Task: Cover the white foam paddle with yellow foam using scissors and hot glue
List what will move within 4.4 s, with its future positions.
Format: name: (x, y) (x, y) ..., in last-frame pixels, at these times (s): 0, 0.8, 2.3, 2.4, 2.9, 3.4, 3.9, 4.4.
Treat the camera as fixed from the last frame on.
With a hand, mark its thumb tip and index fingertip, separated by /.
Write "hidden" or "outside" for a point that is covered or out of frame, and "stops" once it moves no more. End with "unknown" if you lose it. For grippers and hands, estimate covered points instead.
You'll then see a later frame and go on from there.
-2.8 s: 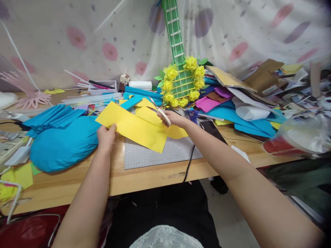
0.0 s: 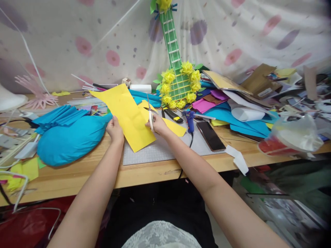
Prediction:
large yellow foam sheet: (127, 116) (99, 106) (96, 108) (97, 104) (99, 106) stops
white-handled scissors: (158, 115) (161, 125) (152, 125) stops
left hand: (116, 116)/(121, 122) (124, 120)/(122, 119) (121, 121)/(119, 120) (122, 121)/(121, 120) stops

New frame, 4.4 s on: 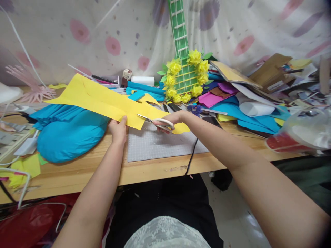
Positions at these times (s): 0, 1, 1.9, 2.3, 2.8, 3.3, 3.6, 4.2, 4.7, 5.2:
large yellow foam sheet: (101, 99) (102, 99) (102, 99) (102, 100) (103, 100) (105, 101) (108, 100) (110, 101) (110, 102) (112, 104)
left hand: (126, 116)/(124, 115) (126, 116)/(124, 115) (127, 116)/(124, 115) (127, 116)/(124, 115) (127, 116)/(125, 115) (129, 116)/(126, 115) (132, 116)/(130, 116) stops
right hand: (153, 127)/(159, 133) (151, 123)/(158, 133) (152, 122)/(160, 131) (153, 123)/(161, 130) (153, 125)/(163, 128) (153, 126)/(161, 128) (151, 127)/(159, 128) (152, 125)/(161, 128) stops

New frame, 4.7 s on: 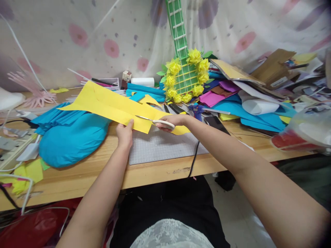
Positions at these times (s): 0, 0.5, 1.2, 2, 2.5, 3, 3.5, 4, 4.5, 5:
large yellow foam sheet: (110, 105) (112, 107) (119, 104) (121, 107) (124, 108) (127, 111) (138, 115) stops
white-handled scissors: (155, 121) (155, 121) (157, 121) (157, 121) (157, 121) (157, 120) (162, 121) stops
left hand: (133, 119)/(131, 119) (133, 119)/(132, 119) (141, 120)/(133, 118) (144, 121)/(134, 118) (143, 121)/(133, 119) (138, 118)/(132, 118) (139, 121)/(131, 116) stops
right hand: (153, 127)/(163, 130) (154, 127)/(164, 129) (155, 127)/(164, 130) (157, 126)/(165, 129) (156, 126)/(165, 129) (157, 126)/(166, 128) (160, 127)/(169, 129) (160, 126)/(167, 128) stops

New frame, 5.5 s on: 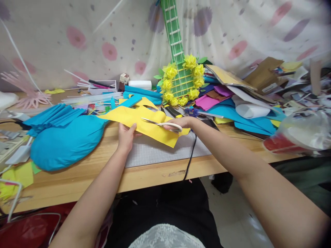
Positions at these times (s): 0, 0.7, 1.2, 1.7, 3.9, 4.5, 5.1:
right hand: (160, 130)/(168, 130) (159, 129)/(161, 131) (158, 129)/(161, 132) (158, 128)/(165, 130) stops

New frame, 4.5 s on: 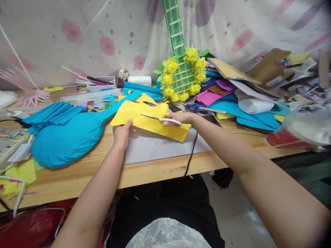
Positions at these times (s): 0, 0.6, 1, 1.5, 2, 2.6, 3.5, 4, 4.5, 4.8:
left hand: (132, 119)/(129, 117) (136, 120)/(132, 117) (137, 120)/(134, 117) (138, 121)/(135, 117) (138, 121)/(136, 118) (138, 121)/(135, 118) (143, 123)/(142, 119) (131, 114)/(132, 116) (131, 115)/(131, 119) (136, 119)/(135, 117)
right hand: (161, 126)/(165, 127) (159, 126)/(166, 127) (158, 126)/(167, 126) (158, 125)/(168, 126) (158, 125)/(167, 126) (157, 126)/(166, 127) (154, 125)/(160, 129) (155, 125)/(161, 128) (158, 129)/(165, 130) (157, 129)/(161, 129)

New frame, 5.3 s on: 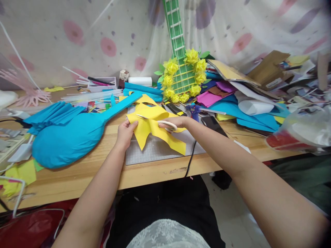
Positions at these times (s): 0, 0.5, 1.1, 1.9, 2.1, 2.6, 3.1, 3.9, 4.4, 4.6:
large yellow foam sheet: (149, 123) (150, 123) (150, 123) (151, 125) (151, 124) (151, 124) (151, 124) (150, 124) (147, 123) (139, 118)
white-handled scissors: (159, 122) (160, 122) (159, 122) (158, 124) (155, 123) (155, 123) (155, 123) (153, 123) (156, 120) (164, 115)
left hand: (140, 121)/(138, 119) (140, 122)/(139, 120) (141, 122)/(140, 121) (138, 121)/(138, 120) (140, 121)/(140, 121) (139, 121)/(139, 120) (139, 122)/(139, 121) (142, 121)/(140, 122) (132, 119)/(133, 120) (116, 116)/(116, 120)
right hand: (156, 127)/(163, 130) (156, 127)/(165, 128) (157, 128)/(166, 129) (155, 129)/(163, 131) (152, 129)/(161, 131) (153, 128)/(162, 131) (154, 128)/(163, 130) (152, 128)/(162, 129) (156, 125)/(165, 129) (159, 122)/(166, 124)

